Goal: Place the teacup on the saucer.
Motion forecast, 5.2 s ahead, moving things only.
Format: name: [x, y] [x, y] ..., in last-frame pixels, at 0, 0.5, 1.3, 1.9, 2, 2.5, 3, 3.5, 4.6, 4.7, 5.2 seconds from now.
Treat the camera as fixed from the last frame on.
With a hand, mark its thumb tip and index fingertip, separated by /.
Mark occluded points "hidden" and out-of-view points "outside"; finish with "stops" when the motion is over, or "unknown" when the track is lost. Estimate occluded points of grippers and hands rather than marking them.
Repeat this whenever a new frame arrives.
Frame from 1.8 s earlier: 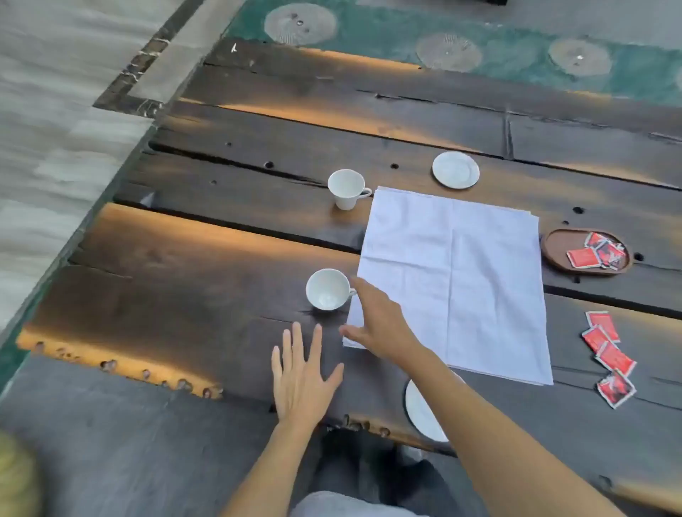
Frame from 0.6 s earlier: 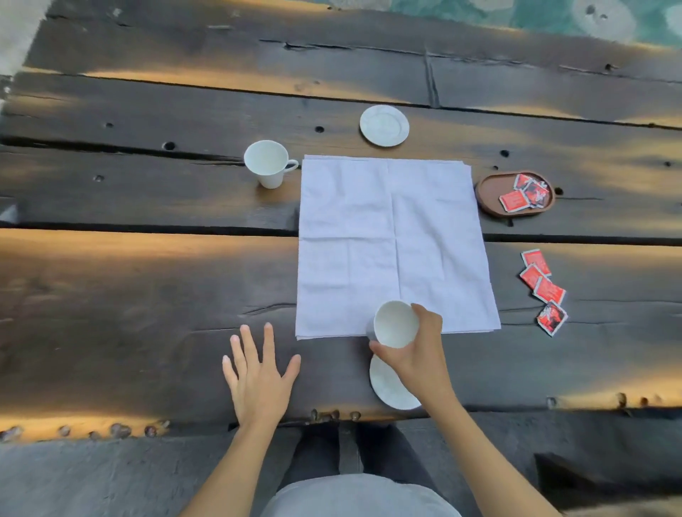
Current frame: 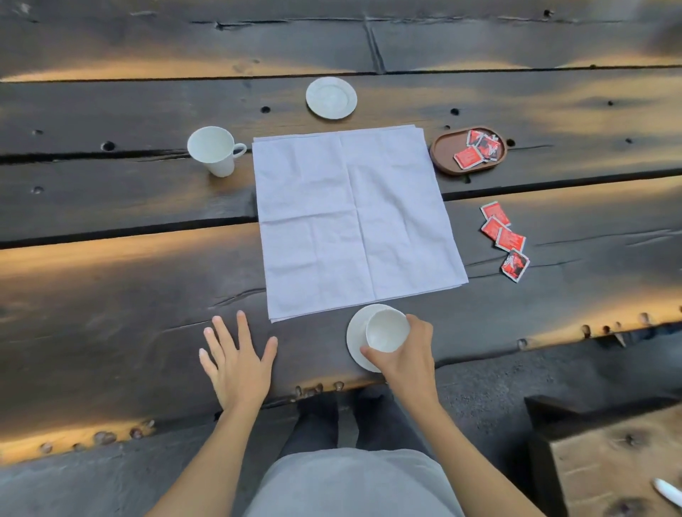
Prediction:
tall white teacup: [213, 150] [213, 150] [213, 150] [213, 150] [213, 150] [213, 150] [215, 153] [218, 145] [335, 83] stops
left hand: [270, 344]/[237, 320] [270, 344]/[237, 320] [270, 340]/[237, 317] [255, 305]/[227, 280] [248, 282]/[219, 257] [235, 218]/[214, 202] [232, 219]/[214, 204] [229, 221]/[214, 206] [226, 225]/[210, 209] [226, 226]/[210, 209] [239, 155]/[231, 148]
right hand: [359, 348]/[397, 318] [394, 329]/[399, 322] [410, 331]/[393, 317] [385, 244]/[382, 233] [356, 212]/[352, 201] [250, 124]/[244, 116] [219, 128]/[208, 133] [240, 142]/[220, 132] [350, 87]/[341, 77] [350, 88]/[341, 75] [370, 78]/[365, 94]

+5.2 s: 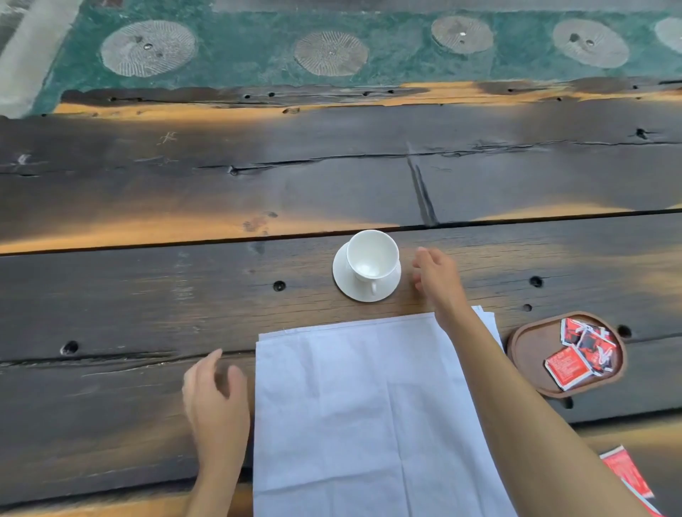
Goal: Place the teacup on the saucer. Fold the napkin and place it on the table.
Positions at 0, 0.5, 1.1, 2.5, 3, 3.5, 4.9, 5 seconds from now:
tall white teacup: [372, 258] [371, 259] [370, 273] stops
white saucer: [367, 272] [366, 273] [366, 288] [373, 299] stops
left hand: [234, 374]/[225, 356] [327, 278]/[332, 278] [324, 296]/[328, 302] outside outside outside outside outside
right hand: [421, 254]/[412, 269] [405, 279]/[394, 275] [409, 292]/[400, 291] outside outside outside outside outside/[557, 501]

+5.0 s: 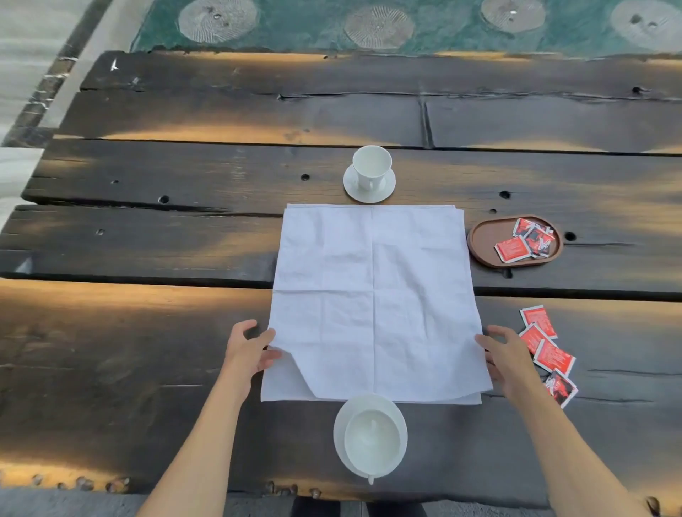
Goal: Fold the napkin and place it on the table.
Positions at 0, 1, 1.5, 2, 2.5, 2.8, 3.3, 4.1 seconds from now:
white cloth napkin: [374, 295] [374, 288] [373, 268] [380, 248] [469, 196] [530, 206] [428, 334] [375, 289]
left hand: [273, 329]/[256, 321] [274, 281]/[276, 273] [257, 262]/[260, 259] [219, 222]/[224, 217] [269, 301]/[299, 252] [469, 248]/[465, 256] [479, 204]/[494, 233] [346, 200]/[373, 192]
right hand: [475, 337]/[482, 330] [475, 289]/[471, 277] [495, 259]/[495, 255] [577, 204]/[572, 219] unknown

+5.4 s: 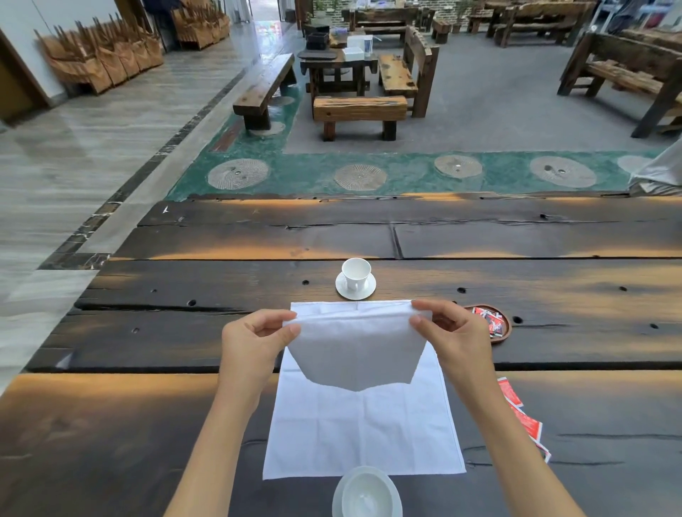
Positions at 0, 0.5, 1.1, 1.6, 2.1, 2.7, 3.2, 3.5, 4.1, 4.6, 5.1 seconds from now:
white cloth napkin: [357, 346] [353, 341] [373, 311] [331, 336] [265, 308] [276, 287] [276, 285] [265, 284] [253, 287] stops
left hand: [296, 325]/[295, 315] [287, 313]/[290, 312] [326, 301]/[334, 301] [292, 315]/[303, 323] [234, 298]/[249, 301] [253, 298]/[253, 305] [251, 303]/[250, 307] [233, 303]/[237, 308] [219, 310]/[222, 311] [219, 318]/[215, 319] [284, 373]/[278, 366]
right hand: [411, 317]/[411, 305] [414, 305]/[414, 309] [425, 229]/[425, 232] [371, 288]/[364, 294] [306, 284]/[301, 292] [305, 283]/[309, 286] [305, 293]/[311, 291] [295, 294]/[297, 298] [286, 298]/[291, 300] [350, 308]/[347, 312] [445, 378]/[443, 377]

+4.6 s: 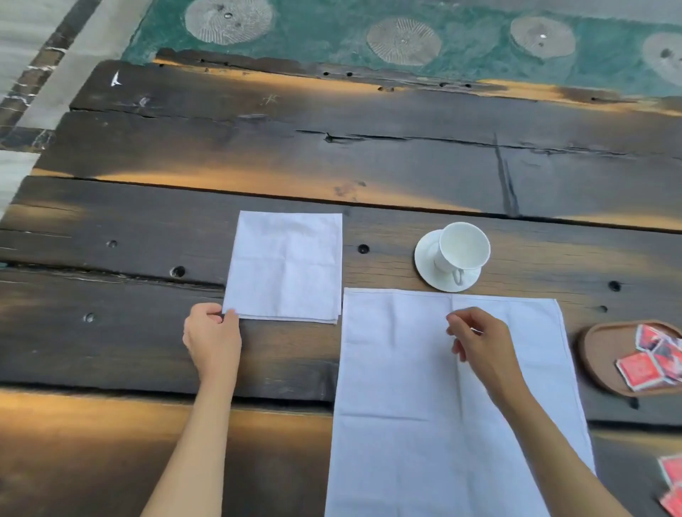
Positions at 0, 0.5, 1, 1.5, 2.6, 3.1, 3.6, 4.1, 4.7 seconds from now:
white cloth napkin: [460, 416] [460, 416] [452, 421] [479, 427] hidden outside outside outside outside
left hand: [227, 311]/[221, 309] [338, 412]/[329, 402] [336, 402]/[343, 399] [336, 413]/[343, 412] unknown
right hand: [454, 321]/[448, 328] [588, 441]/[579, 434] [584, 424]/[590, 434] [652, 443]/[661, 433] unknown

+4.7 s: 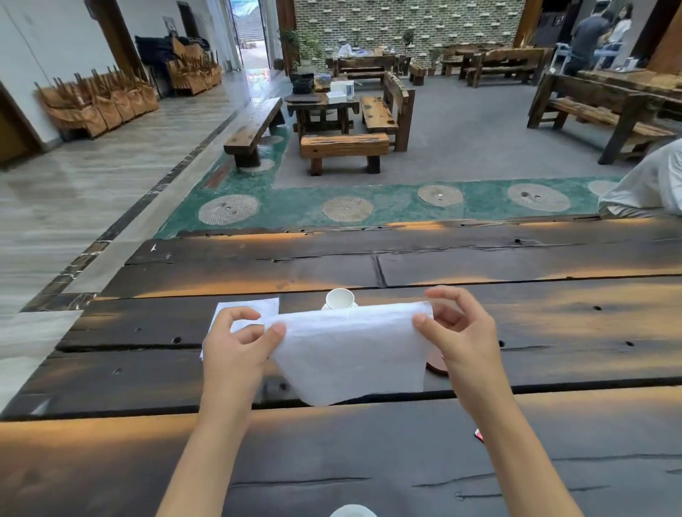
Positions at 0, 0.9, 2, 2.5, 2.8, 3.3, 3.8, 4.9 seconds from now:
white cloth napkin: [352, 350] [347, 350] [447, 499] outside outside outside outside outside
left hand: [279, 323]/[266, 319] [270, 321]/[274, 322] [393, 459]/[396, 451] outside outside outside outside outside
right hand: [415, 317]/[422, 304] [414, 302]/[417, 308] [490, 458]/[477, 448] outside [507, 512]/[499, 500] outside outside outside

